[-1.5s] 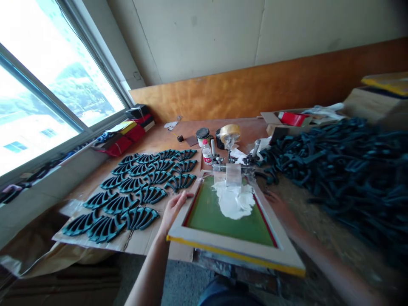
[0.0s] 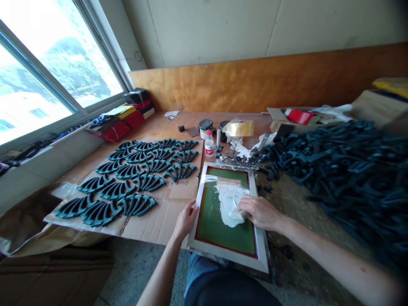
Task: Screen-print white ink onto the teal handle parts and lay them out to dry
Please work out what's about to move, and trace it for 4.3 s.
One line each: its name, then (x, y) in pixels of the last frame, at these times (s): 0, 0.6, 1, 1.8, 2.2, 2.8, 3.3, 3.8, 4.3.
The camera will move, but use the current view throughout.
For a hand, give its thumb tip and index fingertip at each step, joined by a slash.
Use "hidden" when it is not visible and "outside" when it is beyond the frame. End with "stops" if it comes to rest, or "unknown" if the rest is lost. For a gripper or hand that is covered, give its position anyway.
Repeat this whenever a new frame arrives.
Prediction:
green printing screen with yellow-edged frame: (228, 212) (230, 215) (249, 153) (254, 145) (254, 145) (236, 205) (228, 212) (228, 212) (249, 170)
small ink squeegee: (242, 210) (232, 178) (230, 166) (226, 146) (226, 146) (226, 146) (234, 210) (244, 211) (240, 152)
teal handle: hidden hidden (236, 209) (203, 207) (184, 205) stops
teal handle: hidden hidden hidden (337, 208) (261, 204) hidden hidden hidden (238, 210)
left hand: (197, 207)/(197, 201) (194, 197)/(196, 193) (185, 148)/(196, 151) unknown
right hand: (248, 212)/(240, 217) (236, 178)/(231, 163) (245, 205)/(251, 204) (347, 209)/(332, 205) (265, 206)/(259, 200) (262, 199)/(256, 194) (241, 210)/(238, 214) (240, 213)/(237, 212) (259, 182)/(261, 184)

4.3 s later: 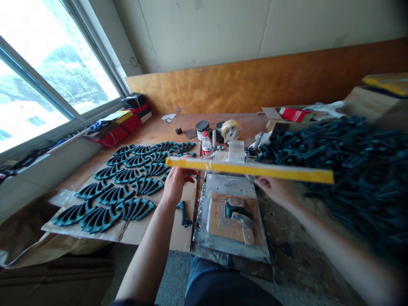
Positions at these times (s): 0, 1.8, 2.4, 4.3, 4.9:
green printing screen with yellow-edged frame: (242, 169) (230, 212) (226, 213) (241, 150) (241, 150)
small ink squeegee: (237, 152) (237, 152) (239, 221) (230, 146) (230, 146)
teal handle: hidden hidden hidden (313, 195) (237, 216)
left hand: (178, 157)/(191, 159) (184, 193)/(190, 193) (194, 214)/(193, 205) unknown

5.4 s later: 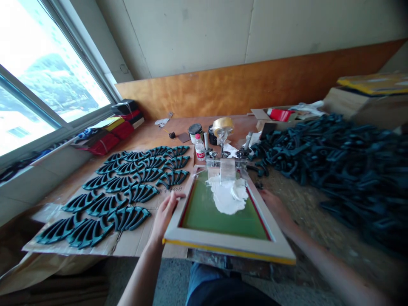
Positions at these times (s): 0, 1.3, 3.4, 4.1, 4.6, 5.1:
green printing screen with yellow-edged frame: (223, 207) (225, 216) (225, 213) (223, 214) (224, 215) (232, 152)
small ink squeegee: (228, 169) (226, 176) (226, 173) (233, 223) (218, 190) hidden
left hand: (177, 193)/(184, 193) (184, 201)/(186, 198) (181, 203)/(186, 202) (189, 217)/(189, 212) (189, 216)/(187, 209) (169, 154)/(180, 153)
right hand: (255, 193)/(248, 187) (230, 172)/(228, 160) (254, 190)/(248, 188) (238, 218)/(236, 224) (227, 198)/(222, 191) (243, 195)/(248, 196)

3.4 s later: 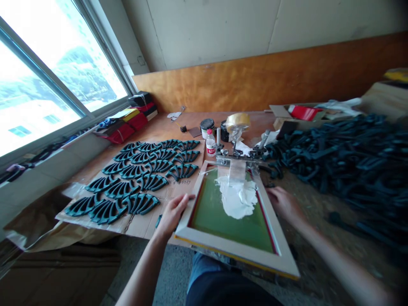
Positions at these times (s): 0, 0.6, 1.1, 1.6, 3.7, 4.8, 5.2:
green printing screen with yellow-edged frame: (233, 211) (230, 212) (230, 213) (245, 150) (253, 151) (233, 210) (229, 212)
small ink squeegee: (237, 171) (240, 222) (227, 187) hidden hidden (239, 172) (234, 193)
teal handle: (186, 205) (186, 205) (186, 205) (186, 205) (191, 190) stops
teal handle: (178, 208) (178, 208) (178, 208) hidden (186, 193) (183, 191) (183, 191)
teal handle: (172, 216) (172, 216) (172, 216) hidden (179, 192) stops
teal handle: hidden (163, 221) (163, 221) hidden (171, 192) stops
teal handle: hidden hidden hidden (238, 209) (164, 196) stops
left hand: (190, 196)/(194, 195) (196, 210)/(196, 206) (197, 209)/(195, 202) (182, 147)/(192, 147) (185, 204)/(182, 195) (191, 196)/(195, 194) (197, 209)/(195, 200)
right hand: (266, 192)/(259, 189) (246, 218)/(243, 223) (237, 197)/(232, 189) (254, 196)/(259, 197) (269, 205)/(265, 197) (265, 185)/(263, 177) (240, 200)/(236, 202)

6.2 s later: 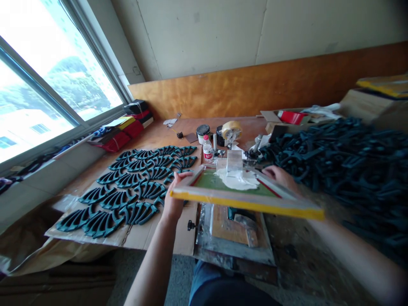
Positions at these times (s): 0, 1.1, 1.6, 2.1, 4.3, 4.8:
green printing screen with yellow-edged frame: (237, 187) (224, 155) (238, 154) (229, 216) (241, 151) (241, 151)
small ink squeegee: (235, 161) hidden hidden (232, 186) hidden hidden
teal handle: (237, 213) (179, 221) (180, 224) stops
teal handle: hidden hidden (236, 213) hidden (175, 228) (177, 235)
teal handle: hidden hidden hidden hidden outside (256, 212)
left hand: (179, 174)/(192, 175) (190, 227)/(186, 226) (178, 153)/(191, 155) (199, 215)/(193, 205) (190, 220)/(191, 224) (184, 181)/(187, 182)

